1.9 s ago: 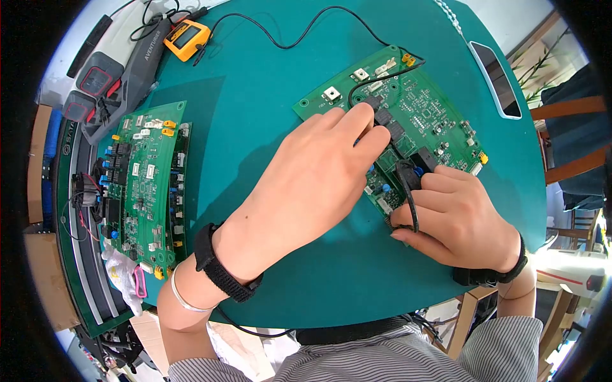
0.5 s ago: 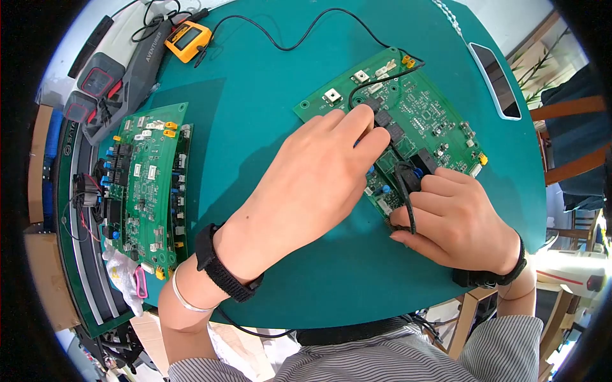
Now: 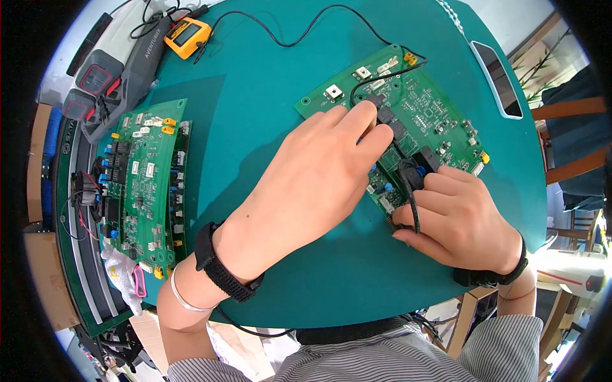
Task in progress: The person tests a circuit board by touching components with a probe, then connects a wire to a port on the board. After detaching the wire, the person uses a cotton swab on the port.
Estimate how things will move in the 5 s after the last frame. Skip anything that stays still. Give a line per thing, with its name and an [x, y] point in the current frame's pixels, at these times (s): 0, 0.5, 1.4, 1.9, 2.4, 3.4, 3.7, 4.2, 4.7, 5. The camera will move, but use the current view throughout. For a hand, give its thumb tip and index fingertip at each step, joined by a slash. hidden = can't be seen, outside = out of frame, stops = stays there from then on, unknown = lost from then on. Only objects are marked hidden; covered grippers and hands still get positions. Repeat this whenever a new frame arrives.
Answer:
black probe with cable: [411, 198] [412, 197] [416, 195] [424, 193] [420, 202] [455, 151] [444, 175] [433, 182] [473, 144] [433, 186]
left hand: [349, 165]/[372, 146] [349, 163]/[372, 145] [350, 164]/[373, 145] [349, 167]/[371, 147] [350, 165]/[372, 147] [351, 162]/[372, 148] [350, 159]/[370, 148] [381, 184]/[380, 169] [367, 196]/[372, 183] [349, 160]/[357, 149]
right hand: [400, 237]/[410, 223] [398, 237]/[402, 221] [400, 236]/[409, 223] [400, 235]/[409, 224] [393, 250]/[401, 242] [416, 204]/[435, 204] [402, 216]/[412, 209] [405, 214]/[422, 209] [438, 198]/[451, 199] [403, 241]/[417, 228]

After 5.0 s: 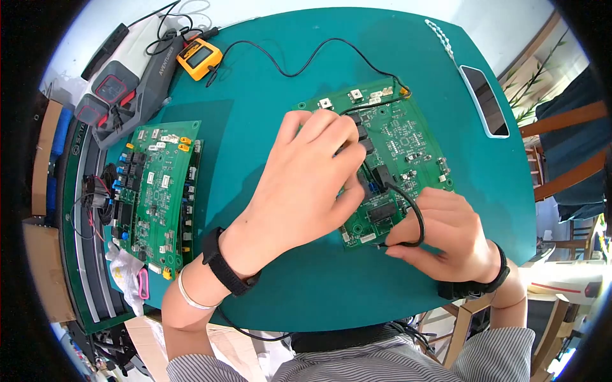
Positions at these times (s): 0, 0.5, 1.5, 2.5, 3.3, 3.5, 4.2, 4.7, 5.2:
black probe with cable: [411, 202] [407, 203] [364, 205] [362, 219] [371, 212] [355, 225] [337, 230] stops
left hand: [340, 182]/[346, 172] [353, 186]/[363, 179] [333, 172]/[347, 160] [330, 175]/[343, 160] [332, 174]/[346, 158] [333, 176]/[346, 161] [332, 184]/[346, 163] [333, 191]/[347, 163] [331, 192]/[347, 164]
right hand: [385, 251]/[396, 238] [381, 247]/[388, 238] [345, 248]/[361, 234] [354, 251]/[365, 238] [373, 238]/[366, 226] [366, 249]/[356, 236] [368, 254]/[353, 240] [367, 249]/[354, 236] [364, 250]/[354, 238]

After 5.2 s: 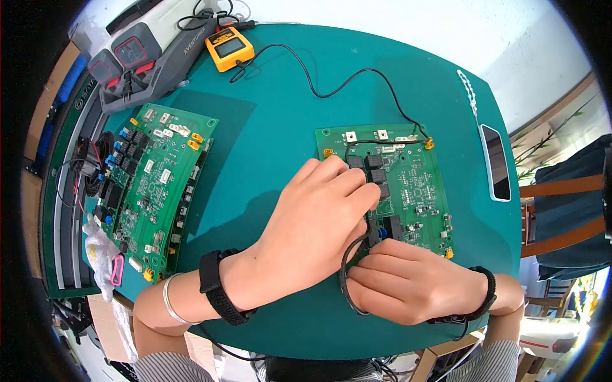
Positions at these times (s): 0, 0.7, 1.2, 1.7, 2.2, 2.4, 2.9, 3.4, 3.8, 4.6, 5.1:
black probe with cable: [343, 269] [349, 271] [352, 269] [353, 267] [354, 267] [355, 267] [352, 264] [356, 262] [360, 262] [351, 261] [356, 262]
right hand: [362, 293]/[357, 282] [366, 301]/[365, 290] [366, 298]/[369, 287] [374, 295]/[371, 288] [375, 293]/[375, 286] [374, 294]/[376, 286] [375, 292]/[370, 281] [376, 291]/[371, 283] [378, 293]/[373, 284] [377, 294]/[375, 286] [379, 291]/[379, 285]

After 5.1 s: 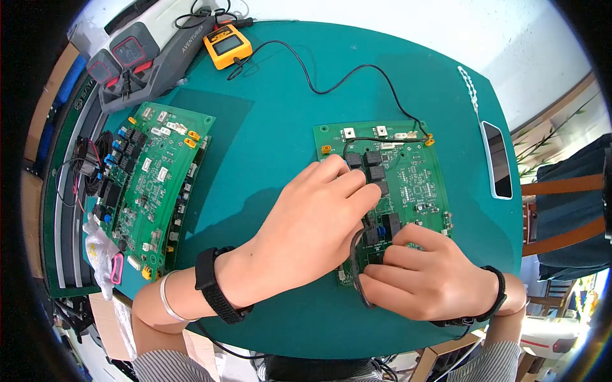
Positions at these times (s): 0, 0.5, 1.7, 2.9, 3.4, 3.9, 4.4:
black probe with cable: [354, 261] [349, 261] [348, 261] [331, 267] stops
right hand: [377, 290]/[377, 284] [379, 292]/[374, 284] [376, 292]/[377, 285] [363, 295]/[368, 291] [358, 293]/[364, 289] stops

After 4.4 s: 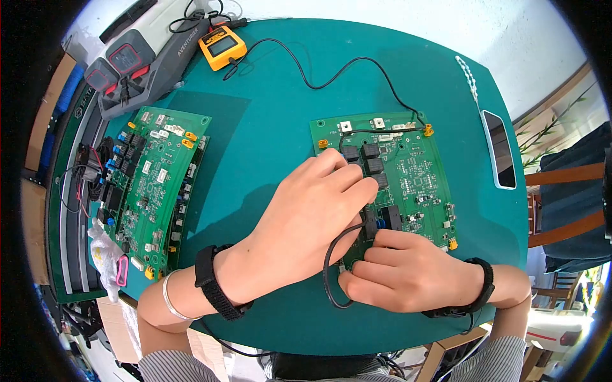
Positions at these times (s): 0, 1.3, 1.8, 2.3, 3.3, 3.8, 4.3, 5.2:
right hand: [359, 287]/[360, 283] [357, 285]/[349, 280] stops

